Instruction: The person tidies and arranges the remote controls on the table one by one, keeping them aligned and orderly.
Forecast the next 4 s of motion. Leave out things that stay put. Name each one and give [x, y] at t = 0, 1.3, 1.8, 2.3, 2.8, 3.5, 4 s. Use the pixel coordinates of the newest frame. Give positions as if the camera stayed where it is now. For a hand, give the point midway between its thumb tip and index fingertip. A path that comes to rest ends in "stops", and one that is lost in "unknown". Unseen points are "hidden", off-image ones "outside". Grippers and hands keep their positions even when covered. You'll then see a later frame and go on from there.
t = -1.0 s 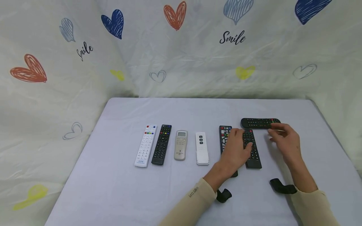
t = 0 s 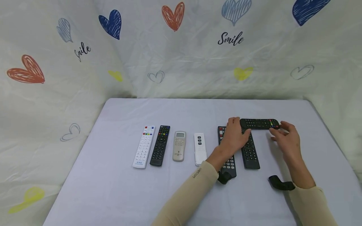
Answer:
black remote with rounded ends and colored buttons: [260, 124] [259, 123] [266, 122] [269, 122] [270, 125] [274, 129] [275, 131]
left hand: [249, 123] [249, 121] [254, 121] [257, 124] [261, 132] [267, 140] [271, 142]
right hand: [283, 125] [284, 124] [290, 121] [289, 120] [290, 118] stops

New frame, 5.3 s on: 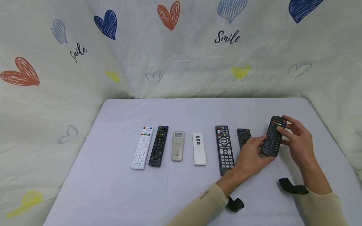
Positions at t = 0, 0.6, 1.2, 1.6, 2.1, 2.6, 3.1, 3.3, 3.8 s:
black remote with rounded ends and colored buttons: [274, 136] [276, 139] [274, 142] [274, 142] [274, 144] stops
left hand: [277, 147] [280, 150] [280, 153] [281, 154] [281, 154] [281, 155] [281, 155] [280, 152] [271, 140]
right hand: [286, 121] [286, 123] [281, 125] [280, 126] [278, 128] [278, 130] [279, 131] [279, 131] [281, 129]

